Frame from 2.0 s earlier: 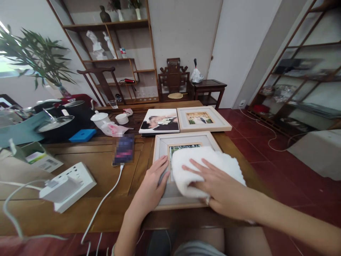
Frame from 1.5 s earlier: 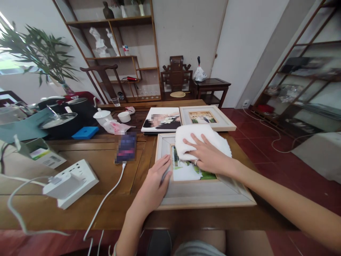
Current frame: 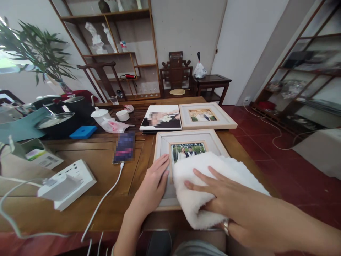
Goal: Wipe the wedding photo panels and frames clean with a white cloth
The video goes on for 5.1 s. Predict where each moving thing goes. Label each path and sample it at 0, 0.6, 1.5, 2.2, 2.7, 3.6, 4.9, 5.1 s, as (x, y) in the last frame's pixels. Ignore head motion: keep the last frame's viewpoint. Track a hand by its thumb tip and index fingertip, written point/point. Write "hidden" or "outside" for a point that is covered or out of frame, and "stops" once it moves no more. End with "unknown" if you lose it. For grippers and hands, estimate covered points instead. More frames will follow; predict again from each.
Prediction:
white cloth: (213, 185) (198, 141) (236, 172) (173, 136) (215, 134) (215, 138) (188, 157) (184, 140)
wooden frame with garden wedding photo: (191, 153) (194, 170) (191, 162) (193, 166) (191, 162) (192, 163) (206, 147) (193, 169)
left hand: (169, 171)/(175, 159) (168, 170)/(168, 152) (171, 172)/(172, 159) (171, 172)/(172, 159) (171, 171)/(172, 159) (170, 171)/(174, 162) (162, 169)/(164, 149) (166, 170)/(167, 152)
right hand: (225, 216)/(196, 215) (189, 153)/(176, 144) (251, 203)/(222, 201) (182, 146)/(165, 148) (226, 149)/(207, 146) (214, 151)/(199, 145) (174, 187)/(167, 177) (174, 155)/(166, 145)

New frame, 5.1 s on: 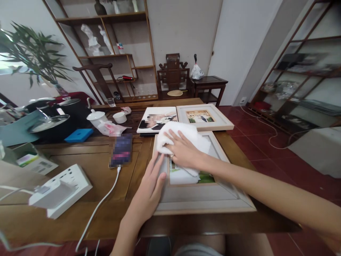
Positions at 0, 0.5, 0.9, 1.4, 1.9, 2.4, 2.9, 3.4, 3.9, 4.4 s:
white cloth: (181, 142) (191, 154) (222, 196) (211, 133) (229, 190) (210, 137) (225, 187) (211, 137) (215, 190) (209, 147)
wooden frame with garden wedding photo: (191, 172) (188, 181) (188, 159) (190, 165) (188, 161) (190, 165) (188, 160) (191, 165) (188, 159) (190, 166)
left hand: (164, 173)/(165, 155) (165, 172)/(170, 167) (169, 174)/(174, 169) (169, 176)/(172, 166) stops
right hand: (172, 157)/(163, 147) (193, 177)/(179, 176) (262, 223)/(226, 231) (214, 146)/(199, 140) (245, 224)/(208, 208) (207, 148)/(195, 140) (231, 219)/(206, 212) (205, 148)/(192, 140) (220, 227)/(199, 230) (206, 162)/(191, 154)

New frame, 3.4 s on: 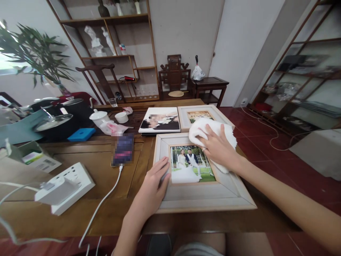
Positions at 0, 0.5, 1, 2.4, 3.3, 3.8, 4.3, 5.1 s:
white cloth: (212, 137) (216, 189) (210, 147) (205, 135) (204, 140) (210, 175) (208, 143) (214, 190)
wooden frame with garden wedding photo: (192, 164) (189, 158) (191, 165) (191, 164) (192, 164) (188, 152) (190, 165) (188, 158)
right hand: (205, 148)/(193, 140) (221, 225)/(200, 227) (207, 161)/(192, 154) (201, 150)/(188, 143) (201, 150)/(189, 142) (221, 204)/(194, 201) (198, 153)/(192, 146) (246, 223)/(207, 216)

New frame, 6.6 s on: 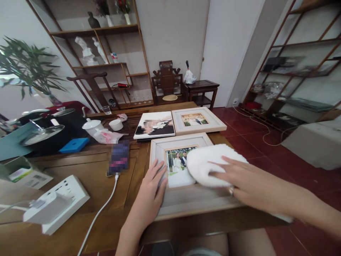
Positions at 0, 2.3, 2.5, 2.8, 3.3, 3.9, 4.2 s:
white cloth: (218, 165) (231, 186) stops
wooden frame with garden wedding photo: (183, 166) (185, 106) (194, 104) (195, 114) stops
left hand: (166, 179)/(169, 166) (161, 113)/(161, 113) (173, 108)/(171, 109) unknown
right hand: (230, 185)/(206, 179) (227, 107)/(224, 115) (219, 106)/(220, 110) (219, 115)/(220, 115) (219, 118)/(219, 120) (215, 119)/(215, 118) (215, 120)/(215, 119)

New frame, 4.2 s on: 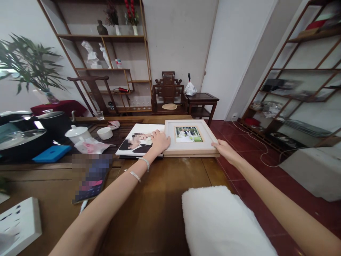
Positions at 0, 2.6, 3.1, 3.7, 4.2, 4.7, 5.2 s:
white cloth: (223, 223) hidden (219, 201) (241, 175) (208, 180) (209, 217) (213, 208)
white wedding portrait panel: (139, 139) (164, 251) (177, 228) (177, 224) (174, 221) (170, 220) (167, 220)
left hand: (170, 137)/(164, 137) (154, 215)/(156, 194) (167, 198)/(169, 181) (158, 220)/(158, 191) (155, 217)/(155, 189) unknown

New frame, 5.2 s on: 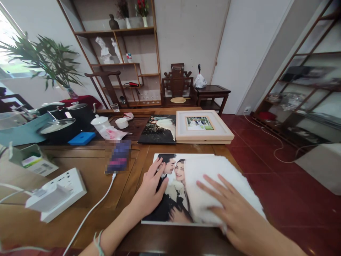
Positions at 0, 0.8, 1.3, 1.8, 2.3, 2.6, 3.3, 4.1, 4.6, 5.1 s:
white cloth: (221, 189) (217, 198) (207, 161) (205, 206) (211, 169) (222, 217) (207, 184) (196, 168) (200, 190) (183, 176)
white wedding portrait panel: (182, 186) (175, 185) (188, 187) (182, 169) (188, 186) (185, 180) (175, 186) (181, 191) (165, 189) (208, 177)
left hand: (167, 179)/(167, 163) (164, 176)/(167, 163) (163, 177)/(168, 163) (163, 177)/(168, 164) (163, 176)/(168, 163) (163, 176)/(169, 163) (163, 176)/(168, 163) (162, 176)/(168, 163) (162, 177)/(168, 164) (154, 167)/(158, 155)
right hand: (219, 213)/(200, 206) (212, 221)/(194, 213) (209, 181)/(191, 173) (207, 238)/(188, 227) (212, 190)/(194, 185) outside (211, 212)/(189, 206) (189, 186)/(175, 179) (201, 223)/(179, 213) (177, 205)/(163, 197)

